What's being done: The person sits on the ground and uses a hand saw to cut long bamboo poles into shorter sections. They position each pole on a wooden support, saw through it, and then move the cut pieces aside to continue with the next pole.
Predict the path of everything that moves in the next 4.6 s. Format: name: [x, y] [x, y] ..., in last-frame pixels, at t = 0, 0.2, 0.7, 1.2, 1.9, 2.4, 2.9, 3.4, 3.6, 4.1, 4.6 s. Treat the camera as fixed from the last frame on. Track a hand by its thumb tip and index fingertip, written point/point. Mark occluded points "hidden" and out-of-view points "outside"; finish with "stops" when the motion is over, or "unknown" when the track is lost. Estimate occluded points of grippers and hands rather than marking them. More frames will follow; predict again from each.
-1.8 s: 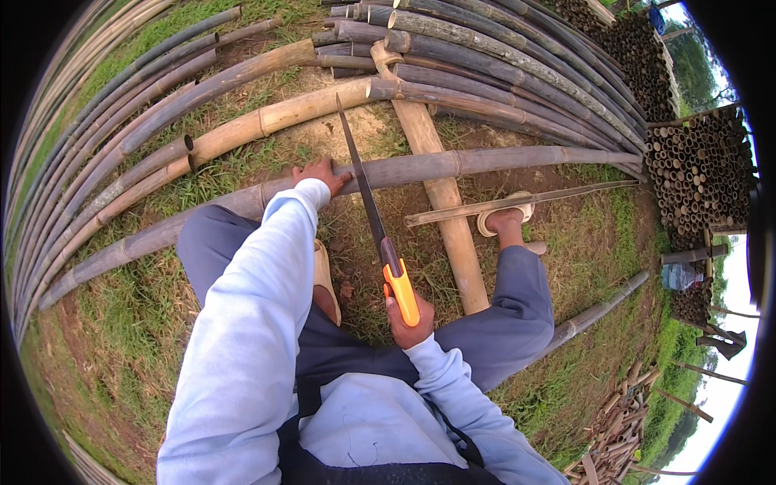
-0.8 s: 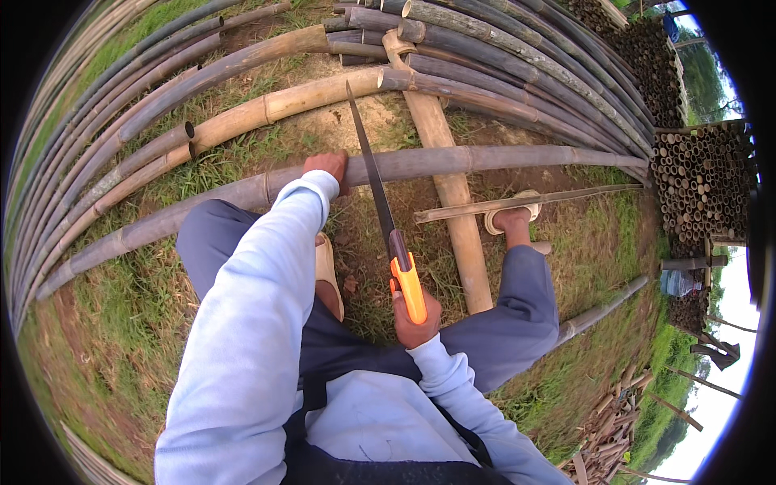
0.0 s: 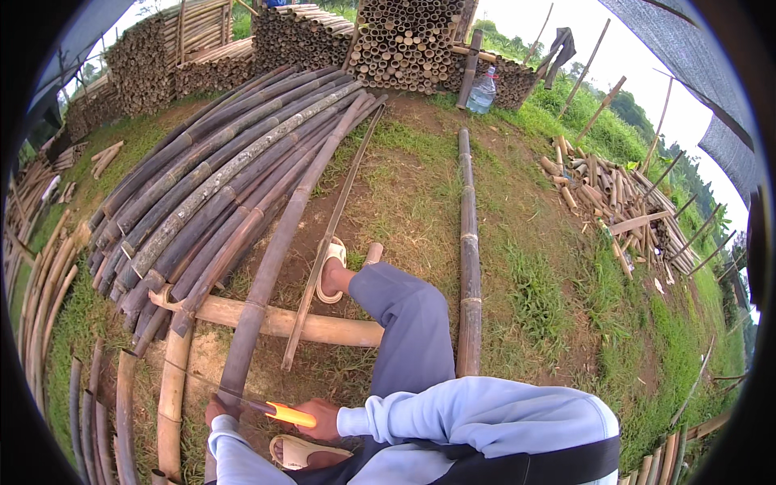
hand saw with orange handle: [252, 404] [251, 402] [260, 403] [255, 388] stops
long grey-purple bamboo pole: [236, 370] [234, 368] [235, 370] [228, 392] [228, 392] [228, 392] [228, 392] [228, 392] [228, 392] [231, 385] [235, 377]
left hand: [243, 409]/[211, 394] [241, 408]/[209, 393] [245, 409]/[212, 394] [171, 391]/[144, 370] [193, 401]/[174, 389] [193, 397]/[173, 385] [193, 396]/[173, 383] [173, 387]/[175, 390] [180, 392]/[177, 388] [208, 406]/[207, 409] [251, 409]/[219, 403]
right hand: [297, 427]/[296, 423] [297, 423]/[294, 419] [298, 422]/[299, 417] [302, 401]/[304, 401] [300, 397]/[302, 399] [298, 398]/[301, 400] [302, 395]/[302, 397] [300, 395]/[302, 397] [301, 396]/[303, 396] [307, 402]/[308, 401] [305, 407]/[303, 403]

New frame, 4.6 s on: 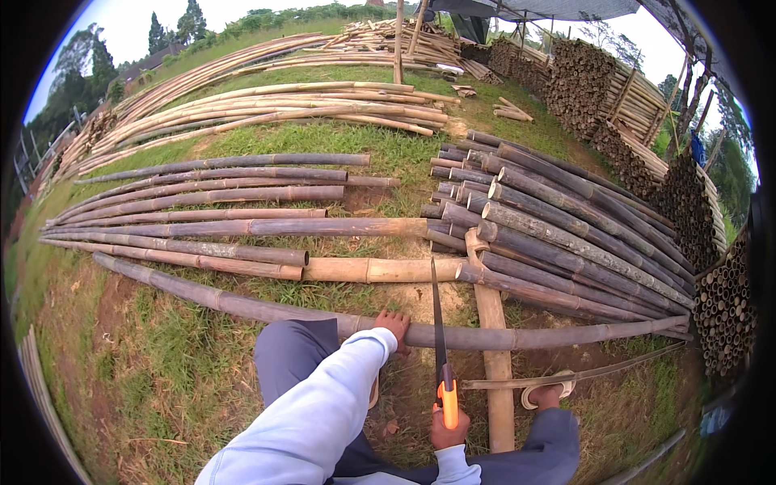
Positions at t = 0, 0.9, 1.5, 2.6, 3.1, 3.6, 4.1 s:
hand saw with orange handle: [441, 358] [443, 362] [443, 362] [440, 390] [439, 335] stops
left hand: [407, 354]/[403, 321] [406, 349]/[405, 325] [404, 346]/[405, 325] [401, 348]/[400, 326] [403, 339]/[404, 325] [402, 347]/[403, 325] [403, 338]/[403, 325]
right hand: [436, 410]/[438, 407] [433, 413]/[436, 410] [437, 411]/[438, 407] [427, 442]/[431, 436] [429, 383]/[434, 389] stops

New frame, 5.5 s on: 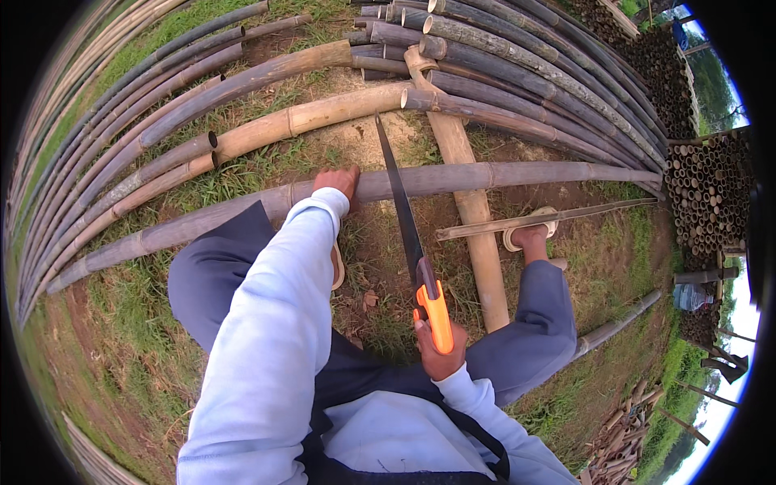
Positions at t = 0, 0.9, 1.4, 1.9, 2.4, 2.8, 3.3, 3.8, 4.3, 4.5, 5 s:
hand saw with orange handle: [416, 255] [393, 171] [393, 164] [400, 183] [408, 185] [408, 223] [403, 193] [396, 172] [406, 218] [413, 254] [407, 220]
left hand: [354, 207]/[348, 179] [352, 204]/[347, 175] [354, 202]/[348, 174] [356, 199]/[349, 171] [353, 193]/[350, 160] [355, 202]/[350, 175] [355, 203]/[352, 173] [357, 203]/[351, 173] [356, 193]/[349, 165] [357, 202]/[350, 172] [355, 203]/[351, 172]
right hand: [416, 327]/[418, 317] [399, 237]/[401, 242] [391, 227]/[398, 230] [401, 249]/[406, 250] [395, 239]/[406, 239] [407, 294]/[411, 289] [405, 255]/[409, 249] [397, 238]/[401, 241] [414, 282]/[419, 281] [420, 328]/[425, 317] [413, 297]/[417, 292]

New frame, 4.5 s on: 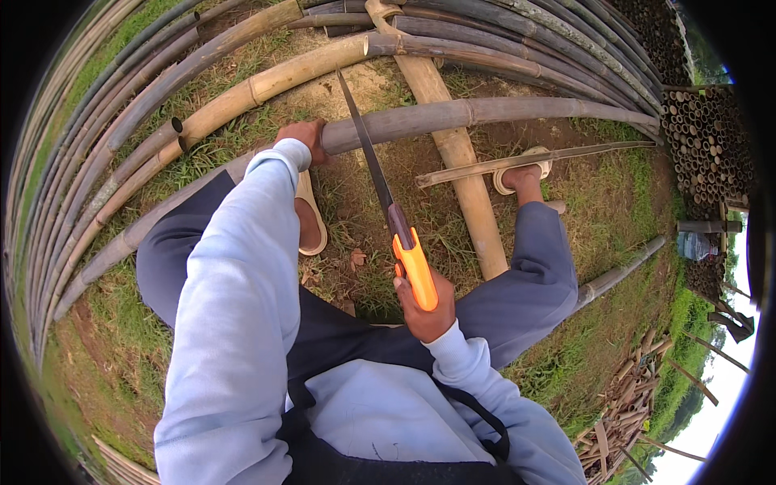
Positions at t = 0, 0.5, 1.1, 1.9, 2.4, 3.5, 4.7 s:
hand saw with orange handle: [388, 204] [378, 169] [377, 159] [373, 147] [372, 151] [372, 140] [372, 141]
long grey-purple bamboo pole: [363, 130] [362, 129] [370, 133] [379, 122] [376, 123] [372, 133] [375, 126]
left hand: [329, 159]/[319, 129] [327, 160]/[320, 129] [337, 159]/[326, 132] [334, 147]/[327, 125] [330, 144]/[325, 126] [320, 172]/[312, 152] [330, 177]/[323, 161]
right hand: [405, 284]/[409, 272] [394, 251]/[399, 245] [395, 228]/[396, 227] [389, 195]/[397, 200] [390, 200]/[399, 207] [387, 184]/[394, 185] [389, 193]/[398, 195]

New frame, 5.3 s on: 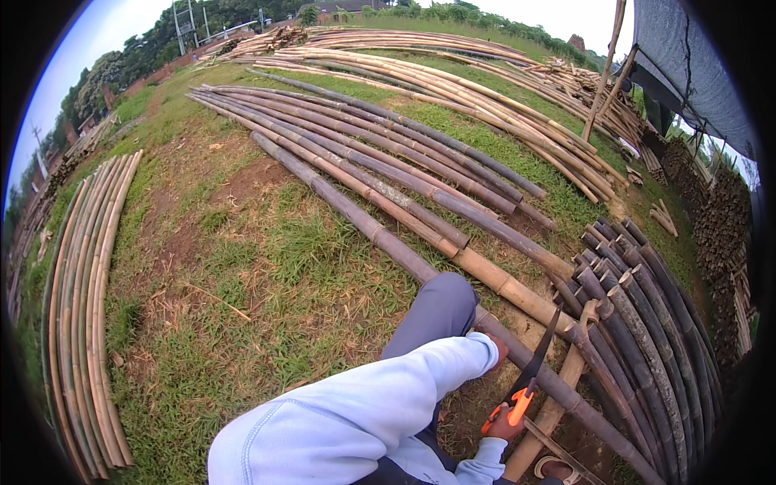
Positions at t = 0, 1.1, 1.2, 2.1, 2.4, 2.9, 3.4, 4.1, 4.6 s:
hand saw with orange handle: [530, 372] [529, 373] [529, 373] [530, 375] [531, 372] [511, 415] [505, 417] [519, 388] [523, 382]
left hand: [487, 367]/[493, 355] [485, 369]/[493, 356] [485, 370]/[493, 356] [507, 338]/[506, 332] [507, 343]/[509, 337] [495, 343]/[501, 337] [488, 349]/[500, 336] stops
right hand: [505, 403]/[506, 409] [505, 403]/[505, 409] [504, 404]/[505, 410] [513, 409]/[509, 415] [516, 407]/[510, 415] [481, 451]/[484, 449] [476, 446]/[483, 442] [489, 424]/[491, 424] [496, 415]/[497, 415]

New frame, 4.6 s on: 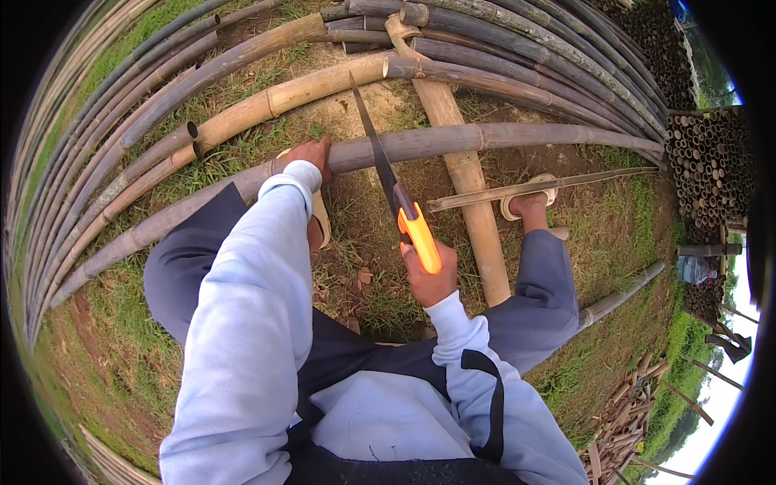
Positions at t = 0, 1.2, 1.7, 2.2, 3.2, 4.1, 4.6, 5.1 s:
hand saw with orange handle: [392, 188] [399, 217] [392, 195] [401, 205] [402, 217] [399, 216] [421, 269] [413, 259]
left hand: [328, 178]/[323, 150] [325, 181]/[326, 152] [327, 179]/[327, 151] [327, 171]/[324, 143] [333, 180]/[327, 156] [333, 185]/[330, 158] [345, 179]/[340, 155] [345, 180]/[339, 157]
right hand: [404, 253]/[406, 250] [406, 296]/[410, 288] [396, 265]/[402, 258] [413, 266]/[419, 260] [413, 278]/[418, 270] [412, 286]/[415, 278] [427, 328]/[432, 310] [418, 312]/[422, 290]

